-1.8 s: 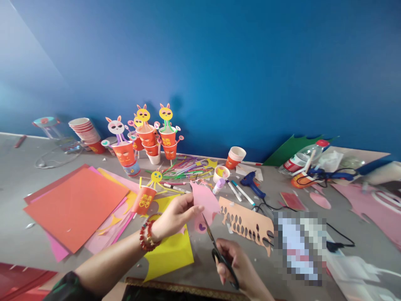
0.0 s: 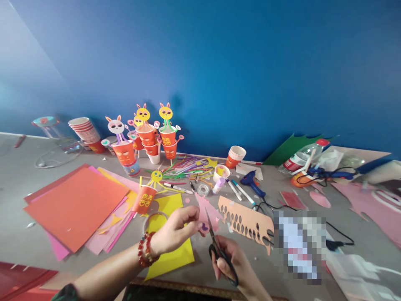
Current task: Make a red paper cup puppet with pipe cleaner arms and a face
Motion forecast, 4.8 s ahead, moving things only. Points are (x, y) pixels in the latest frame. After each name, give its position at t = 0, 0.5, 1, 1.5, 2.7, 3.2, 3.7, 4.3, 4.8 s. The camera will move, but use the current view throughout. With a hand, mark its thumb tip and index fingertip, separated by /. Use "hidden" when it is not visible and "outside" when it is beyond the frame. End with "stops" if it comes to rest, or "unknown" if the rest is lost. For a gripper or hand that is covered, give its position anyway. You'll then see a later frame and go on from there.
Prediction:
pink paper sheet with cut holes: (210, 212) (213, 214) (214, 219) (214, 219) (208, 213) (215, 217) (219, 215) (219, 214) (213, 212)
left hand: (205, 222)/(201, 231) (203, 219)/(198, 228) (202, 218)/(196, 226) (202, 218)/(197, 226) (201, 215)/(198, 225) (206, 220)/(203, 232) (208, 220)/(203, 232) (205, 216)/(203, 226) (206, 220)/(203, 233)
right hand: (218, 262)/(216, 260) (217, 264)/(216, 260) (217, 266)/(216, 260) (216, 266)/(216, 260) (222, 259)/(208, 266) (215, 261)/(210, 260) (215, 259)/(212, 258) (215, 257)/(209, 261) (214, 260)/(211, 262)

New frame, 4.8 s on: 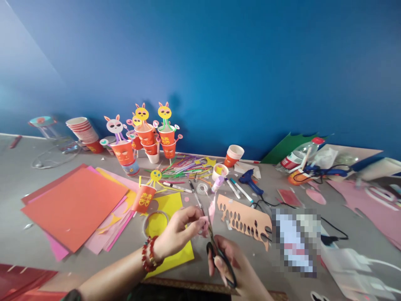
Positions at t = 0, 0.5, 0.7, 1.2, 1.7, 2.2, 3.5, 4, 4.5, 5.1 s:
pink paper sheet with cut holes: (212, 209) (218, 219) (217, 219) (217, 220) (217, 219) (216, 222) (215, 224) (219, 230) (218, 232) (216, 226)
right hand: (214, 256)/(211, 258) (214, 261)/(212, 260) (214, 261)/(212, 260) (214, 261)/(214, 259) (214, 261)/(213, 260) (214, 263)/(214, 262) (214, 263)/(215, 262) (213, 262)/(215, 262) (213, 260)/(215, 261) (214, 265)/(215, 263)

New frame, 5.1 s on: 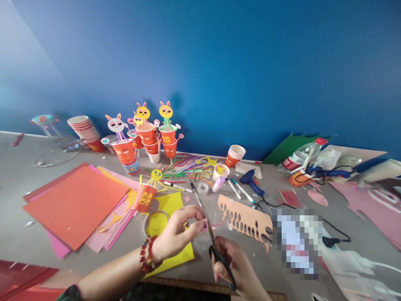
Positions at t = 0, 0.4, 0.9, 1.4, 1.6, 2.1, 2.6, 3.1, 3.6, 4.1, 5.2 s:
black-handled scissors: (215, 247) (214, 246) (215, 245) (215, 246) (215, 246) (215, 247) (215, 247) (215, 248) (215, 247) (215, 248) (212, 235)
pink paper sheet with cut holes: (217, 227) (217, 226) (217, 225) (218, 227) (218, 227) (218, 231) (219, 234) (219, 235) (219, 233) (219, 234) (203, 245)
small pink cutout with purple heart: (205, 225) (204, 225) (204, 225) (205, 225) (205, 225) (204, 225) (204, 224) (203, 227) (203, 227) (203, 226) (198, 244)
left hand: (206, 221)/(200, 232) (206, 220)/(201, 230) (207, 219)/(201, 231) (207, 220)/(202, 231) (207, 219)/(202, 231) (205, 217)/(201, 229) (205, 217)/(200, 227) (204, 220)/(201, 230) (203, 220)/(201, 229) (202, 220)/(200, 229) (201, 238)/(200, 247)
right hand: (215, 265)/(215, 263) (215, 265)/(214, 263) (215, 264)/(215, 262) (215, 264)/(215, 264) (214, 263)/(215, 262) (212, 263)/(217, 263) (212, 263)/(220, 262) (213, 268)/(216, 263) (210, 267)/(217, 264) (210, 264)/(218, 264) (209, 238)/(209, 244)

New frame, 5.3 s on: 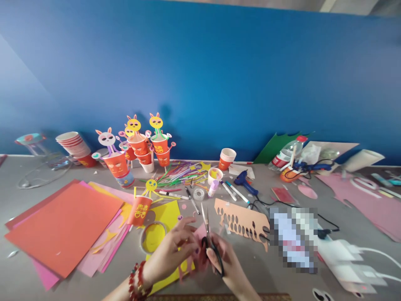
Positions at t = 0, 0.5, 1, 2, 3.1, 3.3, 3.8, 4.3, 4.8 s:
black-handled scissors: (209, 241) (292, 251) (249, 261) (224, 227) (225, 230) stops
pink paper sheet with cut holes: (198, 247) (241, 249) (226, 217) (217, 217) stops
small pink cutout with purple heart: (195, 249) (226, 247) (213, 244) (193, 240) hidden hidden hidden hidden (195, 250)
left hand: (199, 245)/(198, 255) (225, 237)/(223, 246) (218, 215)/(217, 221) (197, 235)/(194, 242) (199, 249)/(202, 249) (201, 253)/(202, 249) (203, 258)/(208, 254) (200, 268)/(207, 272) (187, 243)/(190, 246)
right hand: (206, 246)/(206, 252) (290, 257)/(271, 250) (238, 252)/(244, 255) (228, 232)/(233, 233) (192, 255)/(196, 252) (208, 241)/(208, 250) (183, 240)/(195, 251) (213, 217)/(210, 221) (200, 246)/(203, 253)

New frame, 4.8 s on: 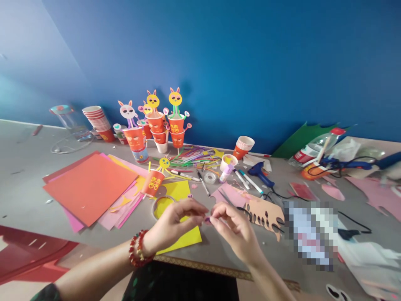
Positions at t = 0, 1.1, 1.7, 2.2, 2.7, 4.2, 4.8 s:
small pink cutout with purple heart: (207, 219) (203, 201) (203, 201) (203, 203) (205, 206) (204, 210) (205, 211)
left hand: (200, 211)/(202, 216) (204, 199)/(198, 204) (201, 201)/(198, 207) (202, 201)/(199, 208) (205, 205)/(200, 212) (205, 207)/(198, 215) (208, 209)/(200, 215)
right hand: (213, 216)/(215, 223) (210, 206)/(201, 202) (210, 200)/(207, 199) (216, 193)/(213, 195) (215, 192)/(214, 197) (232, 181)/(231, 188) (252, 167)/(251, 168)

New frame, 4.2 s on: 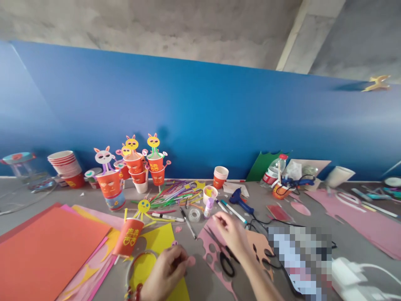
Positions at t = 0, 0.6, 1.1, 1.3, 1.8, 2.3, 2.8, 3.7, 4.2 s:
small pink cutout with purple heart: (191, 261) (193, 261) (191, 258) (192, 256) (188, 247) stops
purple glue stick: (209, 206) (209, 206) (209, 206) (209, 206) (208, 204) (197, 230) (230, 208) (216, 209) (215, 213)
purple glue stick cap: hidden hidden hidden hidden hidden (190, 227) (199, 214) (205, 214) (205, 214)
red cup puppet with yellow face and yellow arms: (130, 236) (130, 236) (130, 236) (130, 236) (130, 236) (130, 236) (130, 236) (132, 234) (142, 235)
left hand: (193, 256)/(186, 269) (195, 258)/(188, 269) (192, 256)/(188, 266) (188, 255)/(188, 263) (187, 252)/(188, 253) (190, 224)/(193, 222) (197, 216)/(197, 214) (134, 218)/(127, 206) (146, 235)/(140, 217)
right hand: (215, 216)/(216, 224) (230, 199)/(230, 198) (243, 196)/(244, 193) (250, 195)/(251, 192) (208, 211)/(208, 208) (194, 234)/(195, 236) (228, 201)/(226, 210) (219, 208)/(215, 205) (214, 215)/(211, 211)

